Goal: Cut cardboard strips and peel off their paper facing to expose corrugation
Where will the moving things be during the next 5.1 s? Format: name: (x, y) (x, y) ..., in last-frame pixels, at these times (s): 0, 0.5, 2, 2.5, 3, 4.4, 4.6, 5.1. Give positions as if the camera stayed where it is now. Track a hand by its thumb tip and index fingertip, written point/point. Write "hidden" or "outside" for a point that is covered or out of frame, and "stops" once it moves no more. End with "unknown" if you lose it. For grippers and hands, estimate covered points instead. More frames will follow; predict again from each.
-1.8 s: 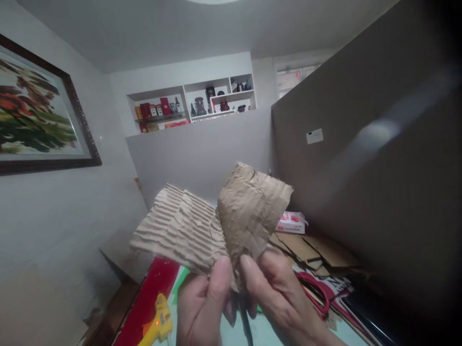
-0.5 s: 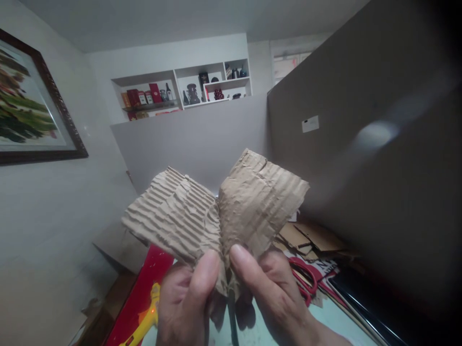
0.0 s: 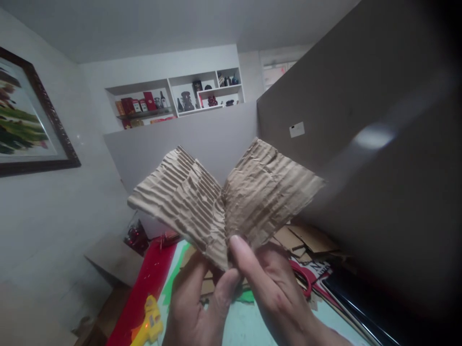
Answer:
ridged corrugated cardboard strip: (189, 207) hidden (177, 270) (178, 265) (190, 262) (206, 240) (207, 241) (212, 241)
brown cardboard facing sheet: (263, 197) (256, 202) (219, 280) (210, 278) (229, 270) (216, 243) (217, 246) (218, 248)
right hand: (224, 237)/(208, 250) (222, 236)/(210, 276) (227, 259)/(205, 249) (228, 244)/(198, 236) (228, 250)/(203, 238) (226, 251)/(218, 259) (227, 251)/(220, 263) (231, 254)/(221, 266)

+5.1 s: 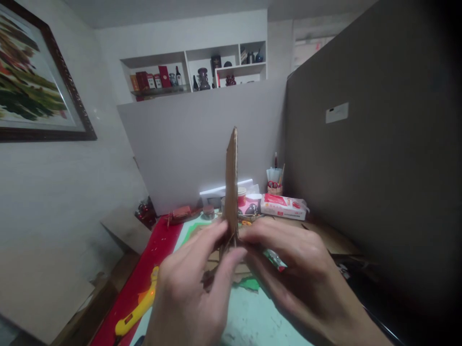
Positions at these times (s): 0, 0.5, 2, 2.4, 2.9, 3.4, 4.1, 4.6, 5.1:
ridged corrugated cardboard strip: (230, 226) (228, 211) (234, 249) (238, 268) (234, 273) (226, 226) (228, 228) (246, 247) (242, 251)
brown cardboard facing sheet: (238, 235) (238, 214) (252, 226) (264, 284) (274, 290) (232, 230) hidden hidden hidden
left hand: (236, 252)/(236, 227) (225, 234)/(235, 245) (243, 292)/(249, 273) (258, 296)/(259, 315) (249, 296)/(228, 323) (222, 243)/(230, 247) (220, 244)/(228, 252) (239, 272)/(244, 294) (234, 279)/(237, 290)
right hand: (252, 244)/(240, 255) (244, 236)/(238, 257) (263, 281)/(266, 288) (276, 320)/(280, 282) (290, 315)/(299, 280) (236, 249)/(228, 241) (248, 249)/(231, 246) (294, 274)/(269, 284) (254, 275)/(260, 280)

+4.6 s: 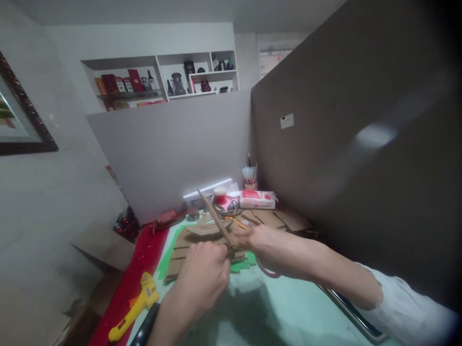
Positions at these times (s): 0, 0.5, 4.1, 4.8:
ridged corrugated cardboard strip: (225, 235) (222, 239) (237, 328) (237, 341)
left hand: (220, 256)/(226, 273) (216, 261)/(220, 271) (251, 327)/(249, 345) (244, 308)/(239, 339)
right hand: (261, 249)/(243, 260) (232, 256)/(237, 259) (257, 323)/(256, 331) (266, 322)/(254, 331)

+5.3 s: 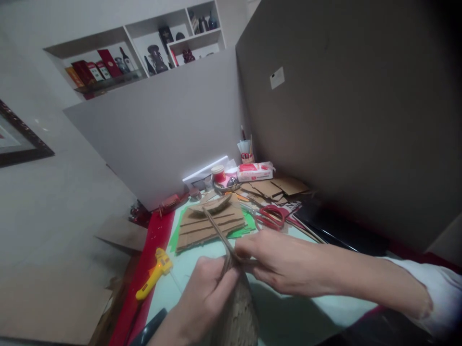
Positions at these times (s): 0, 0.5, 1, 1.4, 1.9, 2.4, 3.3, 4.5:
ridged corrugated cardboard strip: (235, 293) (208, 244) (200, 231) (200, 226) (201, 230) (204, 233) (199, 241) (202, 222)
brown cardboard facing sheet: (235, 256) (227, 238) (219, 220) (227, 215) (227, 212) (207, 202) (225, 234) (233, 231)
left hand: (241, 266)/(232, 290) (208, 203)/(210, 224) (201, 201)/(214, 210) (200, 198)/(204, 219) (194, 203)/(195, 227) (203, 205)/(195, 230) (202, 205)/(207, 227) (215, 216)/(209, 229)
right hand: (254, 265)/(255, 269) (218, 215)/(214, 223) (202, 202)/(210, 217) (207, 197)/(214, 213) (206, 195)/(211, 211) (206, 201)/(213, 210) (197, 209)/(214, 233) (206, 202)/(222, 207)

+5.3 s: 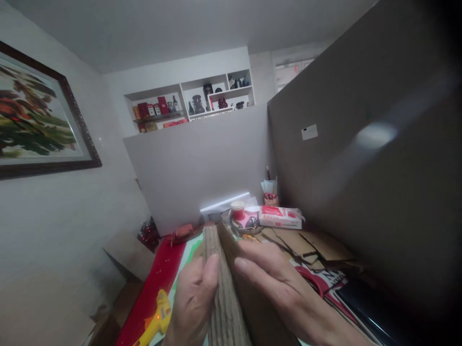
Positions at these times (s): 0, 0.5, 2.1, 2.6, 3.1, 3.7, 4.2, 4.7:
ridged corrugated cardboard strip: (222, 298) (213, 295) (209, 291) (209, 291) (151, 281) (199, 291) (214, 306) (214, 304)
brown cardboard facing sheet: (256, 308) (257, 295) (256, 293) (259, 288) (294, 266) (320, 250) (320, 268) (308, 274)
left hand: (226, 251)/(234, 263) (204, 245)/(220, 256) (207, 268)/(200, 240) (201, 260)/(203, 235) (146, 254)/(167, 236) (194, 246)/(190, 241) (208, 243)/(212, 235) (209, 245)/(217, 239)
right hand: (236, 259)/(248, 290) (245, 246)/(225, 246) (246, 268)/(233, 258) (253, 262)/(235, 247) unknown

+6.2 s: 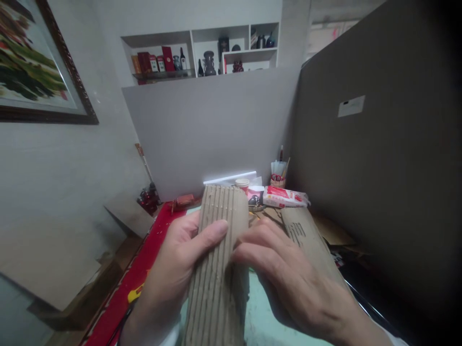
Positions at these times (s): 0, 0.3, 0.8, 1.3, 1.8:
ridged corrugated cardboard strip: (219, 274) (221, 266) (219, 249) (226, 251) (233, 254)
left hand: (231, 218)/(240, 212) (222, 211)/(227, 205) (216, 218)/(212, 215) unknown
right hand: (251, 260)/(229, 265) (260, 252)/(242, 253) (240, 247)/(241, 260) (260, 244)/(255, 272) (259, 246)/(274, 271)

